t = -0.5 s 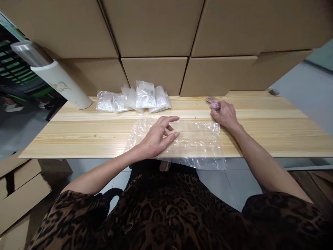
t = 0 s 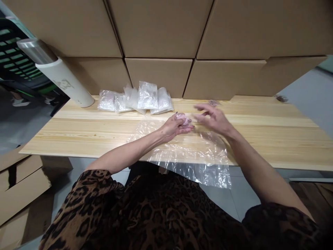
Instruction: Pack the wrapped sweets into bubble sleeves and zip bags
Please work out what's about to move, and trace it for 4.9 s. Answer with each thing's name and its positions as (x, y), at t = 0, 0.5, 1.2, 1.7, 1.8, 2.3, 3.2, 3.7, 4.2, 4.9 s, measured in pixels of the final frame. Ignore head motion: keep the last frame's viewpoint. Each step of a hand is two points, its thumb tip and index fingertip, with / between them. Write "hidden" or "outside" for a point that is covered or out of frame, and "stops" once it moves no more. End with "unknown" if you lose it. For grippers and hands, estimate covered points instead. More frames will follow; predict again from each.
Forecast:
pink wrapped sweets: (183, 120) (183, 119) (187, 127) (185, 120) (185, 119) (210, 109) (203, 107) (193, 117) (191, 126) (199, 144)
left hand: (187, 119)/(187, 115) (187, 117)/(186, 113) (195, 124)/(194, 119) (189, 116)/(185, 111) (188, 114)/(185, 111) (187, 112)/(186, 108) (190, 118)/(185, 107) (197, 125)/(190, 122) (195, 132)/(185, 131) (154, 125)/(151, 123)
right hand: (192, 115)/(192, 107) (211, 102)/(209, 105) (193, 122)/(191, 117) (189, 120)/(188, 114) (186, 123)/(184, 118) (205, 113)/(209, 111) (198, 115)/(197, 110) (193, 125)/(192, 119) (191, 134)/(188, 126) (196, 142)/(196, 140)

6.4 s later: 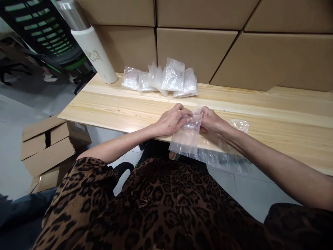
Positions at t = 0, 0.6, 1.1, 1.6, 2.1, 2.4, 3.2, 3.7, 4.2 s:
clear bubble sleeve: (195, 135) (199, 135) (213, 136) (217, 136) (221, 133) (225, 121) (203, 99) (213, 110) (209, 109)
left hand: (191, 119)/(193, 117) (189, 116)/(187, 107) (198, 120)/(202, 111) (217, 114)/(212, 114) (218, 112)/(216, 113) (217, 106)/(209, 103) (205, 95)/(205, 90) (213, 107)/(210, 109) (214, 104)/(199, 103)
right hand: (181, 118)/(191, 120) (190, 116)/(193, 122) (200, 123)/(201, 119) (213, 131)/(211, 118) (244, 122)/(254, 113) (244, 125)/(248, 119) (214, 123)/(198, 129) (213, 111)/(201, 110) (224, 109)/(211, 108)

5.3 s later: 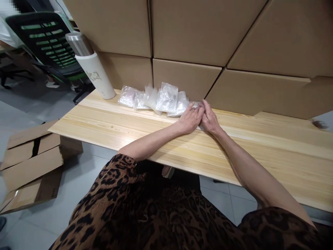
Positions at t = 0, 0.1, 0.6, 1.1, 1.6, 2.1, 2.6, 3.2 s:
clear bubble sleeve: (127, 97) (127, 97) (127, 97) (127, 97) (127, 97) (130, 99) (124, 111) (188, 133)
left hand: (198, 117)/(202, 110) (197, 117)/(199, 113) (183, 103)/(181, 97) (185, 103)/(182, 92) (186, 95)/(187, 88) (128, 101)/(121, 98) (119, 113)/(122, 114) (192, 157)/(195, 142)
right hand: (199, 112)/(197, 102) (197, 113)/(194, 106) (194, 112)/(191, 106) (198, 109)/(196, 101) (193, 115)/(192, 108) (198, 113)/(198, 104) (188, 116)/(185, 110) (189, 138)/(186, 125)

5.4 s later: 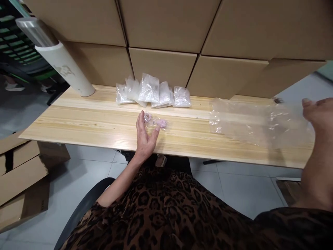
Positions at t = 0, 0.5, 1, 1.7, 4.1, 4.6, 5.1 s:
clear bubble sleeve: (123, 94) (123, 94) (122, 100) (131, 115) hidden hidden (221, 127)
clear bubble sleeve: (132, 89) (132, 89) (132, 89) (132, 89) (132, 89) (132, 89) (125, 100)
left hand: (158, 129)/(142, 111) (152, 127)/(139, 108) (122, 101)/(115, 103) (136, 135)/(131, 131) (167, 135)/(171, 129) (169, 137)/(171, 130) (124, 103)/(123, 109)

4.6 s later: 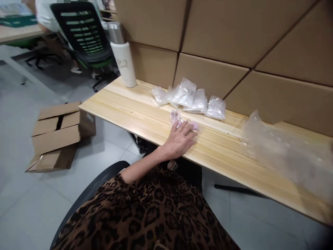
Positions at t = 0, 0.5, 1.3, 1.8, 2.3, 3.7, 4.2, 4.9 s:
clear bubble sleeve: (159, 96) (158, 96) (147, 105) (149, 96) (158, 89) hidden hidden (284, 158)
left hand: (193, 142)/(196, 135) (158, 98)/(155, 104) (159, 112)/(159, 114) (150, 97)/(153, 99) (147, 92)/(158, 93) (162, 112)/(148, 92) (161, 113)/(150, 91) (177, 100)/(176, 95)

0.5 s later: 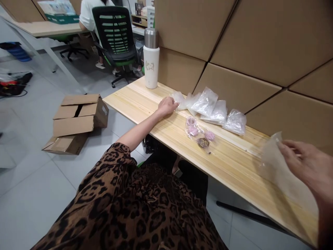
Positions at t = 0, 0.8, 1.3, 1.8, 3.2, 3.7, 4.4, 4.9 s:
clear bubble sleeve: (178, 101) (168, 108) (175, 100) (186, 95) hidden hidden (325, 192) (325, 192)
left hand: (178, 103)/(174, 107) (178, 116)/(178, 118) (174, 100)/(175, 102) (171, 95)/(181, 98) (180, 116)/(170, 95) (179, 118)/(172, 95) (197, 107)/(196, 103) (208, 104)/(205, 104)
right hand: (278, 144)/(279, 148) (175, 106)/(178, 111) (190, 92)/(189, 95) (203, 86)/(201, 87) unknown

